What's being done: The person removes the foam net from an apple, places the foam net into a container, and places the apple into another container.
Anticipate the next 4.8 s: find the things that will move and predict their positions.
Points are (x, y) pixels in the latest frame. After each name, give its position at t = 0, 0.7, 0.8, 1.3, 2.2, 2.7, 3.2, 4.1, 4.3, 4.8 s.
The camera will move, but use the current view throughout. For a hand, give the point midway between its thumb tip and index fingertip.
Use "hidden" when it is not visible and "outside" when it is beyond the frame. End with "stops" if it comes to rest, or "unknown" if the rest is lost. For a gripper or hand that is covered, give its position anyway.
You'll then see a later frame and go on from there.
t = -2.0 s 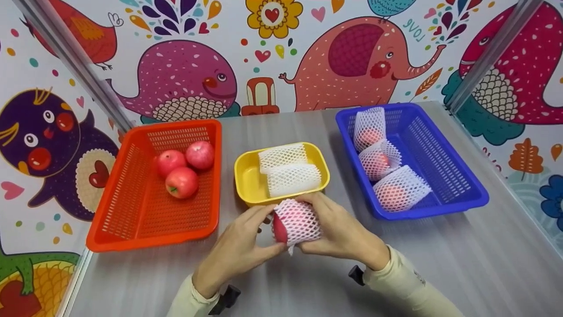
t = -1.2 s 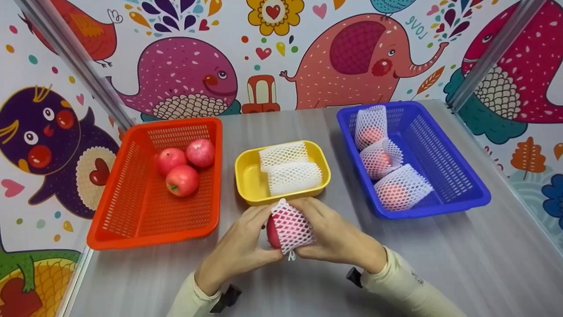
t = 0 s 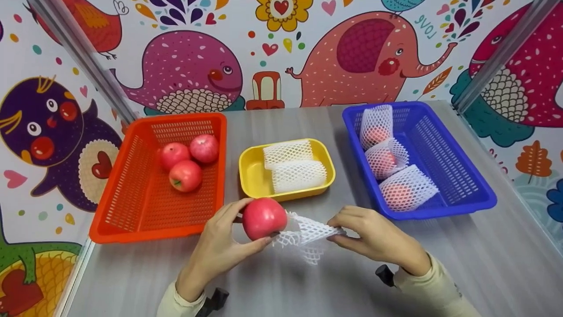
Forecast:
red apple: (264, 219) (251, 222) (251, 223) (254, 226) (257, 226) (243, 213) (171, 141) (158, 172) (159, 173) (154, 179)
white foam net: (305, 234) (296, 171) (281, 162) (259, 171) stops
left hand: (262, 223) (249, 225) (250, 227) (253, 231) (256, 229) (239, 216) (172, 146) (156, 180) (159, 179) (228, 199)
right hand: (328, 240) (312, 177) (295, 164) (269, 174) (337, 206) (344, 211) (341, 219) (344, 223) stops

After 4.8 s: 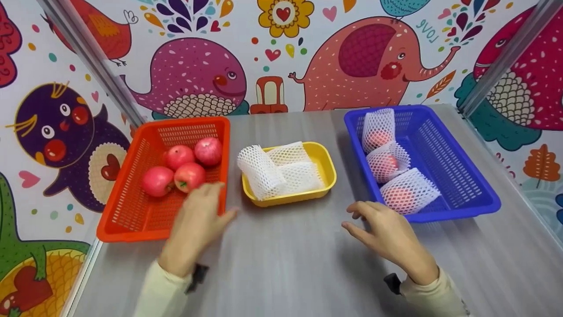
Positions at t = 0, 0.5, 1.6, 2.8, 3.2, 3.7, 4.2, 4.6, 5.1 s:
red apple: (384, 166) (384, 166) (383, 163) (351, 193) (313, 238) (313, 233) (316, 225) (319, 221) (311, 226)
white foam net: (389, 163) (389, 163) (380, 162) (348, 191) (311, 237) (311, 233) (314, 224) (317, 220) (309, 224)
left hand: (229, 201) (257, 227) (261, 232) (261, 229) (264, 232) (263, 233) (266, 233) (278, 229) (296, 230)
right hand: (345, 224) (347, 219) (374, 165) (343, 200) (312, 240) (312, 239) (315, 229) (315, 224) (308, 228)

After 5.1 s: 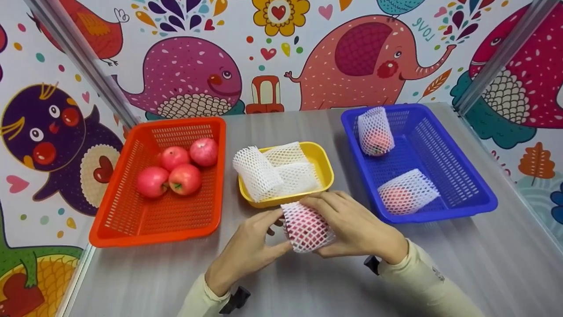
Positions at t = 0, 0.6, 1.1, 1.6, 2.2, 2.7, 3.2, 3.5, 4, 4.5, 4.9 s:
red apple: (309, 228) (288, 231) (267, 228) (268, 234) (268, 233) (270, 233) (244, 216) (202, 173) (204, 164) (202, 170) (201, 176)
white foam net: (307, 227) (299, 228) (307, 206) (303, 159) (303, 159) (319, 160) stops
left hand: (294, 233) (285, 236) (269, 230) (272, 237) (271, 235) (274, 236) (248, 216) (205, 175) (202, 166) (220, 181) (254, 224)
right hand: (306, 230) (305, 234) (331, 207) (313, 163) (311, 172) (333, 206) (337, 220) (335, 224) (335, 223) (340, 218) (334, 220)

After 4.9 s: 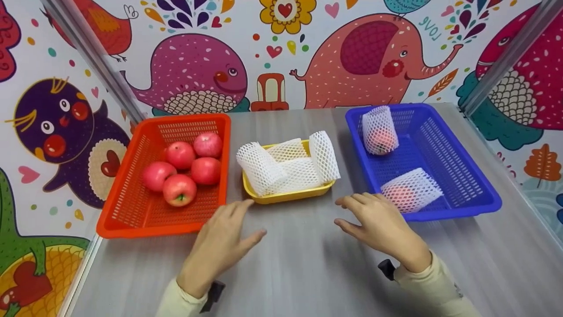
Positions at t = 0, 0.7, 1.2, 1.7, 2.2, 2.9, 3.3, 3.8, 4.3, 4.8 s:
red apple: (400, 198) (398, 197) (397, 197) (398, 190) (398, 179) (347, 195) (323, 208) (307, 220) (299, 236) (291, 238)
white foam net: (412, 190) (412, 190) (393, 196) (393, 189) (400, 178) (355, 197) (332, 209) (313, 220) (304, 237) (302, 238)
left hand: (257, 219) (265, 229) (265, 231) (265, 231) (265, 229) (265, 230) (270, 231) (287, 234) (291, 240) (292, 241)
right hand: (336, 217) (375, 188) (388, 198) (390, 192) (394, 182) (350, 200) (328, 209) (313, 222) (304, 238) (302, 240)

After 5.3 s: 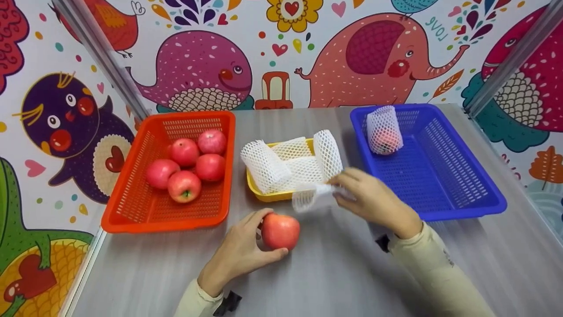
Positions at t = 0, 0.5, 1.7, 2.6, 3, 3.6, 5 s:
red apple: (281, 232) (279, 235) (279, 228) (207, 195) (202, 202) stops
white foam net: (316, 196) (290, 158) (300, 160) stops
left hand: (281, 234) (279, 237) (279, 229) (205, 199) (213, 193) (274, 233) (273, 239)
right hand: (330, 197) (293, 156) (344, 209) (343, 225) (345, 223) (341, 223) (385, 140)

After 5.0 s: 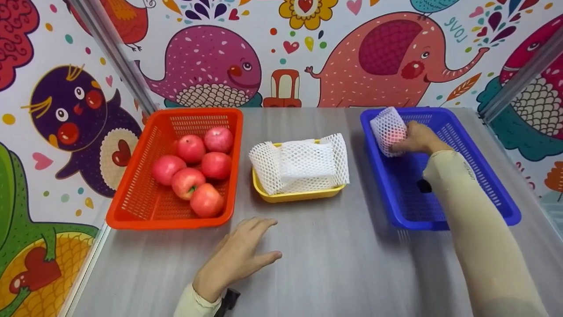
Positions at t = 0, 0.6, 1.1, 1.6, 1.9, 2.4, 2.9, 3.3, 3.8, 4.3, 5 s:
red apple: (395, 141) (390, 150) (339, 224) (326, 239) (323, 238) (327, 231) (325, 226) (315, 229) (305, 230) (298, 230) (271, 227)
white foam net: (389, 131) (377, 145) (326, 223) (313, 238) (309, 239) (312, 232) (311, 224) (306, 233) (297, 232) (296, 234) (319, 178)
left hand: (278, 243) (283, 244) (281, 245) (279, 247) (277, 248) (285, 236) (288, 224) (305, 244) (296, 245) (290, 240) (271, 230)
right hand: (396, 144) (388, 154) (339, 222) (324, 238) (321, 237) (324, 232) (321, 226) (315, 230) (318, 235) (333, 234) (355, 179)

